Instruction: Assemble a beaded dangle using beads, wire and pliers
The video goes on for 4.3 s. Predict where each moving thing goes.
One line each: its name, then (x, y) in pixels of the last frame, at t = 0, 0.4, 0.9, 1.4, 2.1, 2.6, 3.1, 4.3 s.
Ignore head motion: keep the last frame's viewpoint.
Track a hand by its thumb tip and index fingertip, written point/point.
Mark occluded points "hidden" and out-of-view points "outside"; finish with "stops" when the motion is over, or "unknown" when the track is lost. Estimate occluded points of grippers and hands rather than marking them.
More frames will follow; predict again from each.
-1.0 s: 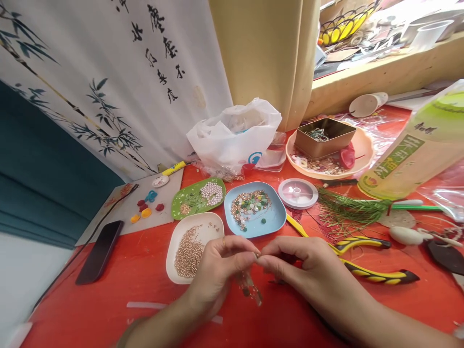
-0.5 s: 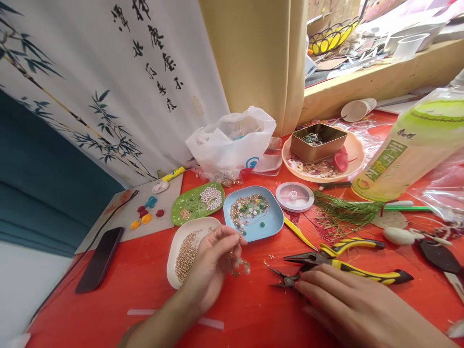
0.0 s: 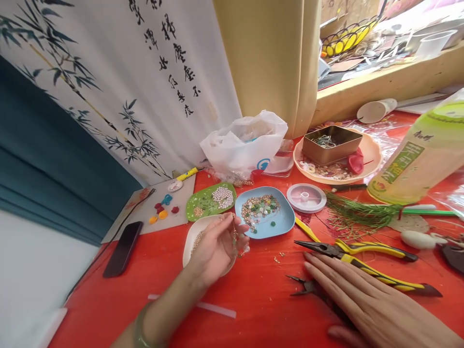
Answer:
black-handled pliers: (318, 289) (318, 289) (324, 288) (308, 236) (286, 249) (287, 260) stops
beaded dangle chain: (240, 242) (228, 239) (228, 233) (238, 243) (251, 252) (246, 252) (247, 252) (236, 249)
left hand: (232, 217)/(234, 218) (218, 211)/(219, 212) (219, 211)/(220, 213) (243, 231)/(239, 234) (254, 241)/(249, 241) (252, 239)/(249, 239) (253, 239)/(249, 240) (249, 244)/(258, 237)
right hand: (328, 322)/(306, 271) (340, 300)/(311, 276) (339, 291)/(312, 275) (300, 227)/(275, 222) (295, 254)/(271, 237) (286, 262)/(280, 275) (288, 259)/(286, 272) (289, 267)/(279, 253)

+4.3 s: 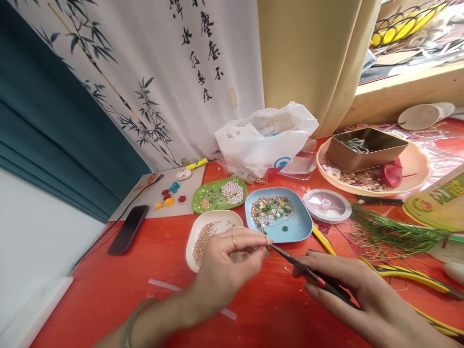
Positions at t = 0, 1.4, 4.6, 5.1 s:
beaded dangle chain: (248, 254) hidden (260, 252) (262, 246)
left hand: (263, 251)/(275, 244) (252, 242)/(276, 239) (257, 245)/(276, 243) (249, 240)/(271, 244)
right hand: (307, 284)/(294, 264) (305, 274)/(298, 266) unknown

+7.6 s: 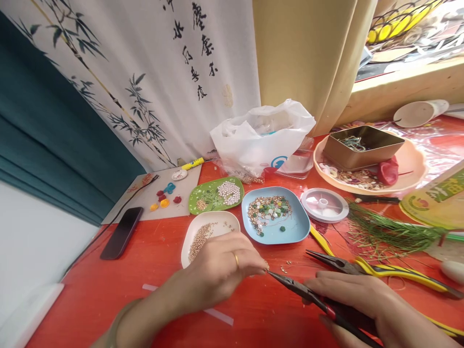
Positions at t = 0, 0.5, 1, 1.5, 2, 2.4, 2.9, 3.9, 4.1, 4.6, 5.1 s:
black-handled pliers: hidden hidden (312, 286) (313, 274) (308, 275) (309, 267) (306, 270) (310, 269) (312, 268) (310, 266) (304, 270)
beaded dangle chain: hidden hidden (257, 272) (260, 260) (261, 282) (274, 287) (272, 301) (277, 302) (281, 303) (285, 310) (287, 302)
left hand: (255, 266)/(271, 269) (254, 270)/(269, 274) (261, 264)/(270, 266) (267, 261)/(263, 257) (271, 260)/(273, 262) (281, 276)/(277, 274) (282, 279)/(268, 266) (285, 283)/(295, 274) (290, 289)/(297, 283) (294, 292)/(295, 285) (293, 308)/(308, 301)

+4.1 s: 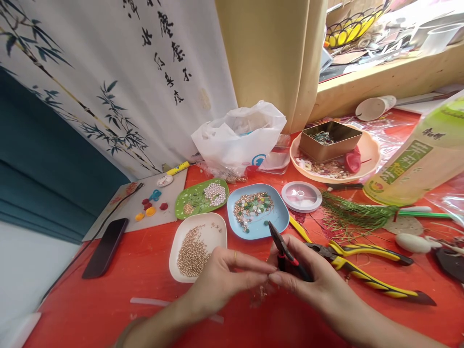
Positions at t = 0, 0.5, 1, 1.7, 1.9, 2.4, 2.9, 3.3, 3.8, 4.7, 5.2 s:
black-handled pliers: (287, 255) (286, 253) (279, 257) (289, 251) (288, 251) (290, 252) (281, 268) (283, 266) (282, 268) (283, 268) (286, 272)
beaded dangle chain: (261, 292) (264, 298) (266, 289) (269, 278) (270, 277) (263, 266) (254, 244) (254, 246) (252, 243) (252, 257) (252, 258)
left hand: (269, 277)/(276, 270) (272, 279)/(274, 272) (271, 294)/(283, 285) (264, 271)/(262, 265) (265, 277)/(263, 271) (257, 258)/(256, 256) (249, 244)/(252, 241) (247, 243)/(251, 241) (245, 240)/(249, 240) (248, 245)/(250, 243) (246, 248)/(251, 250)
right hand: (268, 269)/(273, 263) (265, 269)/(271, 264) (267, 291)/(267, 270) (284, 273)/(276, 267) (283, 272)/(274, 263) (275, 264)/(275, 267) (270, 277)/(272, 286) (270, 271)/(274, 286) (272, 270)/(274, 284) (276, 268)/(265, 277) (284, 273)/(266, 270)

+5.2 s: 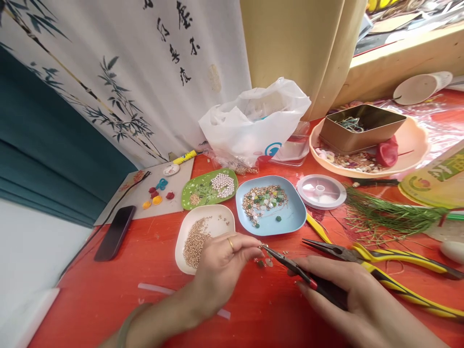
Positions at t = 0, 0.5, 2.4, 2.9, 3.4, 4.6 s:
black-handled pliers: (304, 277) (303, 277) (305, 279) (301, 302) (298, 325) (298, 325)
beaded dangle chain: (265, 259) (264, 262) (265, 263) (262, 268) (261, 269) (262, 288)
left hand: (258, 247)/(264, 249) (261, 253)/(268, 258) (255, 256)/(266, 251) (258, 269)/(261, 274) (253, 251)/(258, 253) (269, 271)/(274, 273)
right hand: (302, 278)/(280, 272) (316, 284)/(291, 281) (307, 286)/(304, 305) unknown

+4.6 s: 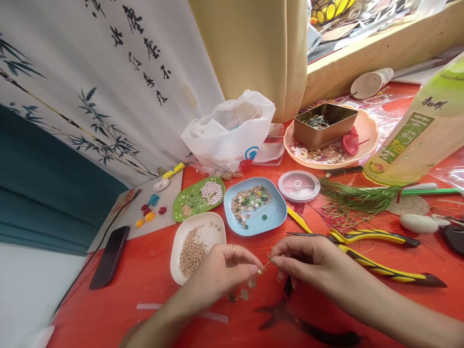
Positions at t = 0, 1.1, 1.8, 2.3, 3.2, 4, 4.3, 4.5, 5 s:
beaded dangle chain: (250, 284) (257, 307) hidden hidden hidden hidden hidden hidden (232, 270)
small green bead on wire pin: hidden hidden hidden hidden hidden hidden (246, 203) (248, 212) (257, 255)
left hand: (256, 268)/(261, 269) (264, 270)/(264, 274) (260, 262)/(254, 250) (259, 275)/(264, 275) (257, 271)/(261, 273) (259, 263)/(260, 267) (254, 253)/(255, 257) (250, 245)/(249, 247) (247, 245)/(249, 245)
right hand: (272, 259)/(271, 270) (269, 286)/(264, 294) (265, 249)/(279, 266) (274, 251)/(275, 261) (253, 210)/(251, 219) (249, 210)/(247, 212) (250, 202)/(250, 207) (250, 208)/(252, 216) (256, 250)/(262, 256)

